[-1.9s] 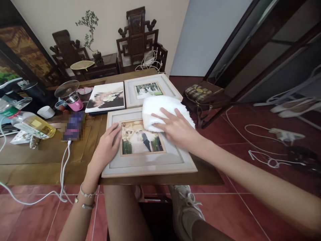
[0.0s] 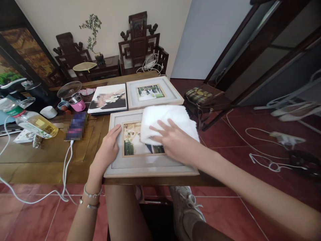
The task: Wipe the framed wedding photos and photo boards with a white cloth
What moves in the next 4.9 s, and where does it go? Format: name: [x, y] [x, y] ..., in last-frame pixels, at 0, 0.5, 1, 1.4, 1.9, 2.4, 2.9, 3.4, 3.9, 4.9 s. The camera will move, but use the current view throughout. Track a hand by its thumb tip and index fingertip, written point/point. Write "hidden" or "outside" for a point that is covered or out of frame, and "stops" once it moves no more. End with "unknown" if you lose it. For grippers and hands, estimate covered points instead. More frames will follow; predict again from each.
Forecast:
white cleaning cloth: [168, 125] [161, 130] [166, 148] [155, 133] [155, 143] [153, 128] [154, 161] [169, 120] [156, 112] [164, 109]
left hand: [114, 140]/[123, 128] [115, 140]/[123, 128] [116, 140]/[124, 128] [115, 140]/[124, 128] [115, 140]/[125, 128] [119, 137]/[124, 127] [121, 135]/[123, 124] [123, 138]/[127, 130] [122, 138]/[127, 130] [120, 138]/[123, 126]
right hand: [168, 144]/[148, 138] [161, 147]/[139, 141] [168, 167]/[140, 165] [158, 152]/[134, 148] [154, 162]/[133, 160] [153, 144]/[133, 141] [154, 188]/[133, 186] [168, 135]/[148, 134] [155, 127]/[140, 127] [177, 126]/[154, 121]

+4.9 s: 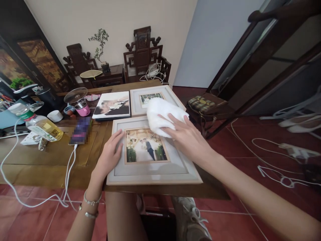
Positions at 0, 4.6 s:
white cleaning cloth: [167, 117] [173, 152]
white framed wedding photo with golden backdrop: [146, 147] [155, 96]
right hand: [179, 134]/[157, 129] [183, 138]/[187, 141]

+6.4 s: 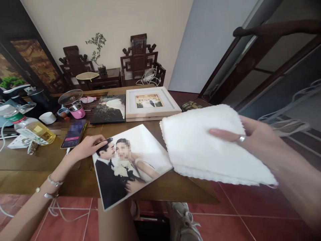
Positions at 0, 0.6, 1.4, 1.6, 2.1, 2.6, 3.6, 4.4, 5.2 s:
white cleaning cloth: [211, 146] [173, 149] [166, 136] [166, 135] [165, 135] [166, 164] [165, 160] [170, 178] [167, 183]
photo board with close-up of bride and groom: [129, 161] [140, 153] [139, 155] [140, 154] [140, 154] [138, 153] [139, 153] [139, 151] [139, 150]
left hand: [108, 142]/[106, 145] [114, 141]/[110, 129] [124, 164]/[117, 144] [117, 152]/[117, 140] [118, 152]/[117, 142] [119, 155]/[117, 139] [114, 152]/[117, 139] [115, 149]/[118, 138] [115, 149]/[117, 138]
right hand: [208, 126]/[211, 123] [181, 162]/[160, 162] [173, 151]/[154, 149] [172, 149]/[153, 147] [170, 147]/[150, 143] [158, 182]/[150, 187] [162, 177]/[149, 179] [169, 199]/[155, 205] [170, 207]/[155, 212]

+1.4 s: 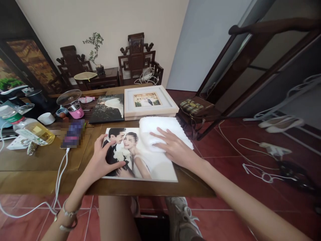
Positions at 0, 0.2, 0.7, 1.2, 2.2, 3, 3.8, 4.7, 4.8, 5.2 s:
white cleaning cloth: [164, 134] [164, 133] [163, 133] [164, 161] [163, 157] [168, 174] [166, 179] [165, 177] [158, 159] [156, 131]
left hand: [124, 162]/[117, 143] [117, 151]/[116, 139] [117, 151]/[117, 140] [119, 153]/[116, 138] [114, 151]/[116, 138] [115, 148]/[117, 136] stops
right hand: [171, 148]/[153, 147] [170, 146]/[152, 145] [168, 144]/[149, 141] [157, 179]/[150, 184] [161, 173]/[148, 175] [168, 194]/[155, 200] [169, 201]/[154, 207] [175, 204]/[144, 200] [166, 179]/[140, 176] [158, 144]/[143, 139]

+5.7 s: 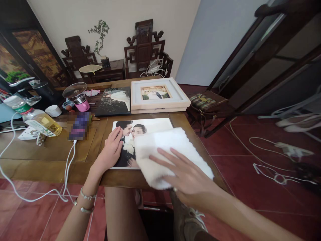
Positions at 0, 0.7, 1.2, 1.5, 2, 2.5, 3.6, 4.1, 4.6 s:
white cleaning cloth: [170, 157] [179, 163] [167, 122] [175, 138] [168, 135] [170, 156] [159, 171] [150, 137] [150, 141]
right hand: [173, 179]/[160, 182] [179, 187]/[169, 191] [170, 132]/[153, 129] [176, 157]/[158, 152] [173, 151]/[154, 146] [175, 183]/[156, 179] [169, 197]/[145, 198] [143, 149]/[130, 144] [147, 163]/[132, 156]

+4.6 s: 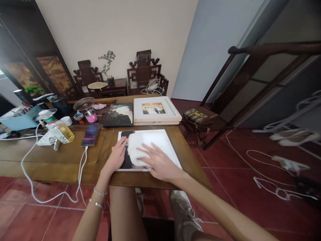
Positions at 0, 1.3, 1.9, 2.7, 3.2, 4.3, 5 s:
white cleaning cloth: [150, 147] [142, 132] [179, 167] [175, 145] [170, 151] [168, 137] [172, 150]
right hand: [149, 166]/[136, 160] [136, 140]/[129, 137] [185, 191]/[168, 185] [175, 157]/[162, 151] [178, 170]/[163, 169] [169, 149]/[158, 145] [174, 164]/[158, 162]

